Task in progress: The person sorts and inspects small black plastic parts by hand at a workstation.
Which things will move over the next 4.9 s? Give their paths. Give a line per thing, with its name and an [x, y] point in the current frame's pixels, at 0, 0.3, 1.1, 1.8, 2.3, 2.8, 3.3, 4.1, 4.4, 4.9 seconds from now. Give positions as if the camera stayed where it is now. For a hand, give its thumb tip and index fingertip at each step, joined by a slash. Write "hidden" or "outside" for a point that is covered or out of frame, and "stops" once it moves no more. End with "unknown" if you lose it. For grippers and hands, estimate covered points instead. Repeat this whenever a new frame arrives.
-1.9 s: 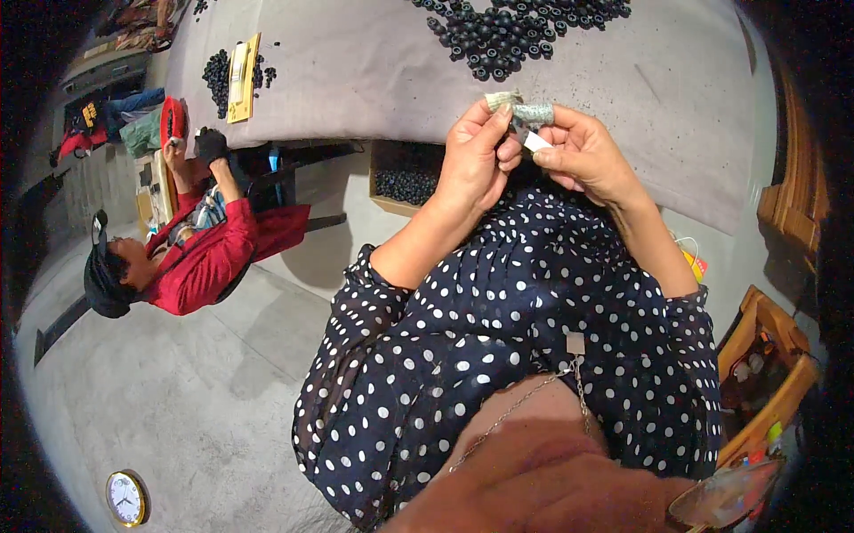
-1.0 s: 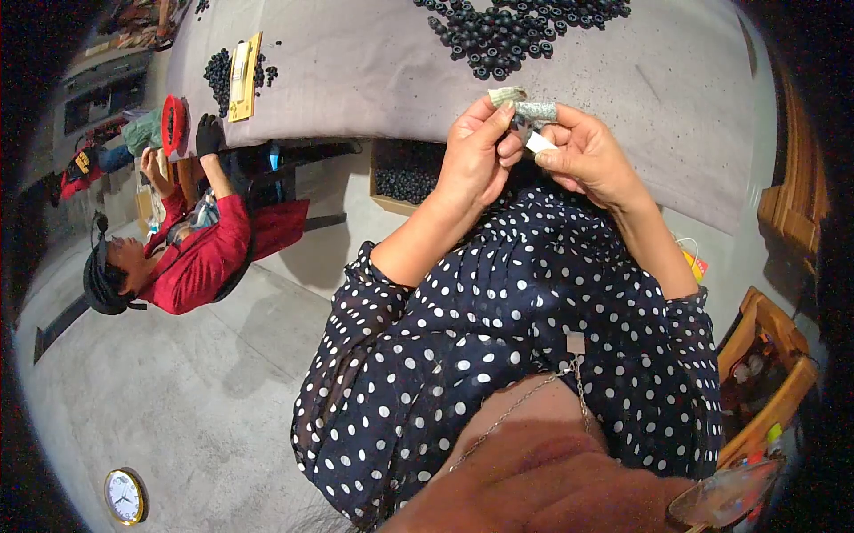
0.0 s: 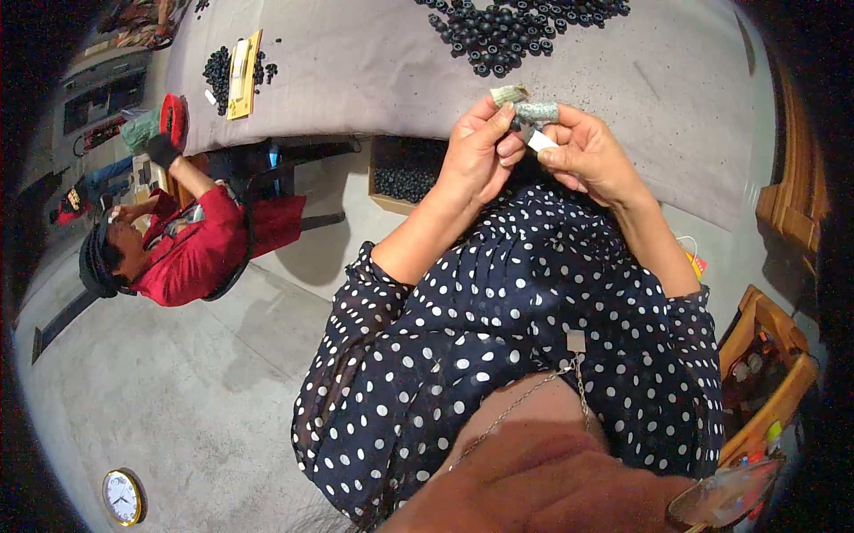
small knife with white handle: [538, 140] [538, 143] [538, 141] [584, 97] [603, 94] [599, 95] [595, 99] [536, 137] [534, 146] [533, 146]
small black plastic caps: [518, 121] [518, 122] [517, 124] [461, 154] [405, 164] hidden hidden hidden hidden hidden
left hand: [510, 109]/[520, 96] [508, 108]/[519, 94] [504, 107]/[519, 89] [444, 133]/[470, 134] [392, 161]/[402, 159] [430, 167]/[435, 169] [461, 52]/[452, 40] [501, 116]/[507, 97] [503, 119]/[514, 100] [504, 122]/[518, 103]
right hand: [541, 147]/[531, 130] [540, 153]/[527, 126] [541, 152]/[526, 123] [582, 108]/[567, 84] [603, 102]/[588, 82] [601, 101]/[586, 81] [597, 107]/[582, 87] [542, 147]/[530, 120] [535, 159]/[519, 123] [537, 153]/[518, 124]

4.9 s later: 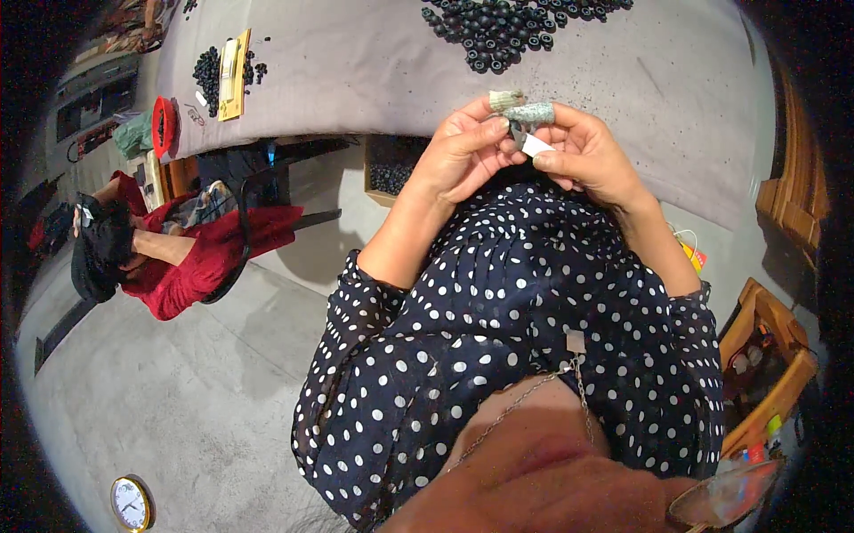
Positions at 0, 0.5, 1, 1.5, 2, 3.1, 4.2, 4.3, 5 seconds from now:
small knife with white handle: [532, 145] [535, 148] [546, 154] [547, 158] [549, 161] [550, 163] [548, 168] [548, 165] [584, 119]
small black plastic cap: [514, 125] [517, 129] [525, 134] [526, 138] [524, 142] [526, 145] [525, 150] [525, 149] [398, 54]
left hand: [502, 121]/[516, 100] [506, 124]/[523, 100] [513, 128]/[535, 98] [513, 131]/[535, 105] [511, 132]/[538, 107] [514, 135]/[538, 110] [513, 138]/[541, 113] [513, 138]/[541, 113] [387, 27]/[409, 24]
right hand: [536, 154]/[517, 123] [539, 153]/[517, 128] [552, 169]/[527, 132] [554, 168]/[531, 141] [557, 175]/[530, 139] [558, 177]/[530, 141] [555, 181]/[529, 146] [554, 179]/[529, 147] [586, 129]/[566, 100]

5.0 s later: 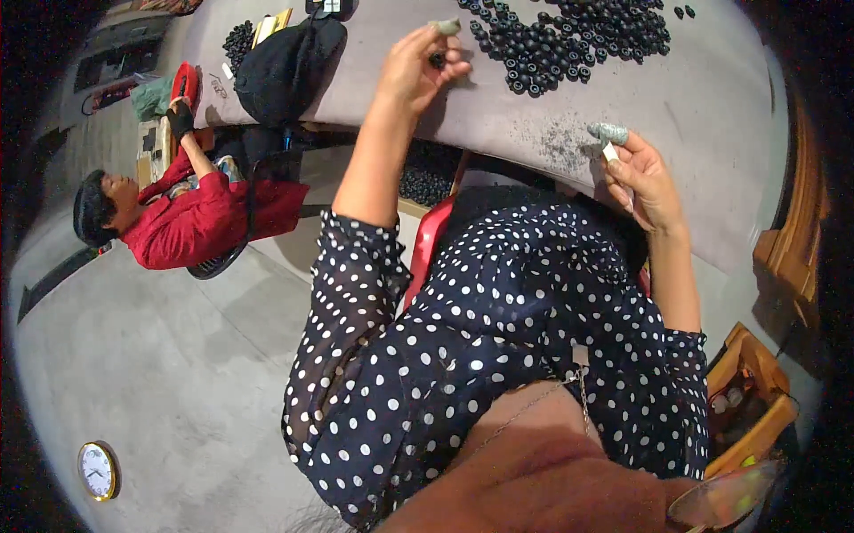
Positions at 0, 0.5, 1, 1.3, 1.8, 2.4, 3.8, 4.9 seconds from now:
small knife with white handle: [610, 152] [607, 148] [589, 156] [581, 158] [582, 167] [575, 169] stops
small black plastic cap: hidden hidden [546, 138] [552, 144] [553, 143] [552, 147] [553, 151] [555, 155]
left hand: [433, 31]/[453, 32] [478, 35]/[478, 31] [539, 138]/[546, 130] [544, 143]/[551, 137] [538, 138]/[550, 133] [542, 144]/[549, 136] [542, 148]/[543, 140] [546, 153]/[548, 140]
right hand: [611, 161]/[595, 130] [609, 157]/[592, 132] [590, 164]/[583, 147] [581, 159]/[587, 148] [580, 178]/[569, 147] [576, 177]/[564, 145] [567, 181]/[559, 155] unknown

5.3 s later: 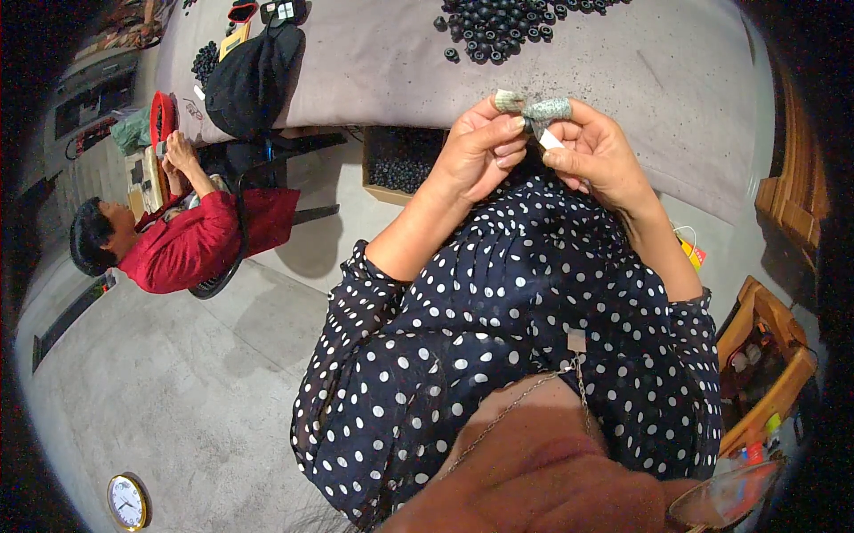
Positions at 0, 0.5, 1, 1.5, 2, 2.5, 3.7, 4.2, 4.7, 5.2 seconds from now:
small knife with white handle: [548, 139] [549, 139] [549, 142] [556, 130] [576, 120] [571, 123] [548, 136] stops
small black plastic cap: [527, 123] [529, 124] [526, 122] [489, 101] hidden hidden [410, 73] stops
small black plastic cap: [452, 55] [452, 55] [452, 55] [452, 55] [452, 55] [454, 57] [529, 108] [529, 118] stops
left hand: [517, 122]/[517, 108] [519, 123]/[521, 107] [516, 122]/[523, 106] [480, 98]/[487, 85] [415, 61]/[408, 53] [463, 63]/[451, 55] [509, 105]/[520, 99] [512, 112]/[523, 102] stops
right hand: [547, 153]/[535, 124] [550, 153]/[536, 122] [548, 159]/[534, 124] [554, 148]/[541, 117] [572, 131]/[564, 108] [567, 134]/[559, 112] [545, 145]/[536, 115] [546, 146]/[532, 124] [546, 146]/[529, 132] [545, 147]/[532, 133]

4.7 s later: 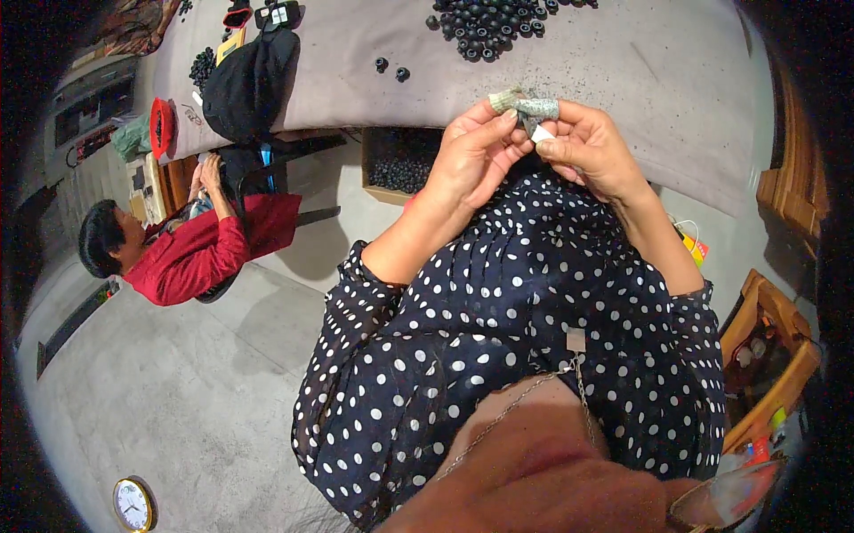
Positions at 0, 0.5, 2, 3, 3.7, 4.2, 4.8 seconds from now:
small knife with white handle: [539, 133] [540, 133] [542, 137] [543, 137] [546, 131] [542, 139] [573, 97]
left hand: [508, 113]/[517, 98] [507, 109]/[520, 97] [510, 114]/[523, 102] [511, 113]/[526, 101] [512, 117]/[526, 108] [510, 114]/[524, 103] [455, 86]/[452, 75]
right hand: [540, 142]/[523, 128] [539, 143]/[526, 129] [542, 146]/[524, 125] [541, 147]/[526, 127] [542, 143]/[525, 124] [540, 149]/[526, 129] [568, 113]/[553, 91]

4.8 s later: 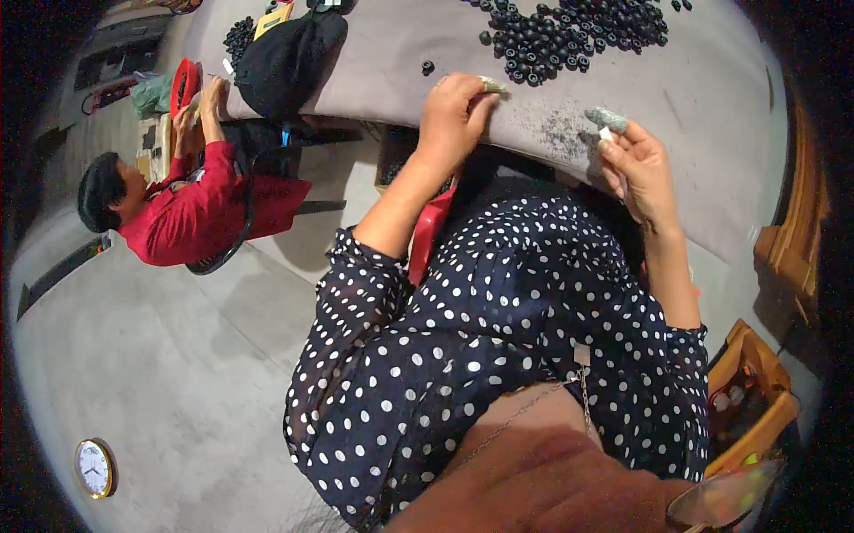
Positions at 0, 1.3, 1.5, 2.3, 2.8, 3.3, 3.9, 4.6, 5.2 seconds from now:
small knife with white handle: [606, 133] [580, 159] [575, 161] [574, 160] [575, 164] [576, 169] stops
small black plastic cap: hidden [557, 128] [555, 131] [558, 140] [558, 146] [560, 148] stops
left hand: [495, 102]/[494, 91] [542, 122]/[551, 119] [541, 125]/[550, 121] [546, 134]/[556, 125] [550, 141]/[563, 124] [548, 139]/[568, 123] [548, 143]/[568, 128] [551, 145]/[569, 132] [548, 145]/[567, 136]
right hand: [599, 147]/[588, 124] [578, 169]/[569, 137] [573, 168]/[565, 139] [572, 167]/[560, 152] [574, 172]/[560, 149] [576, 179]/[559, 149] [578, 177]/[559, 155] stops

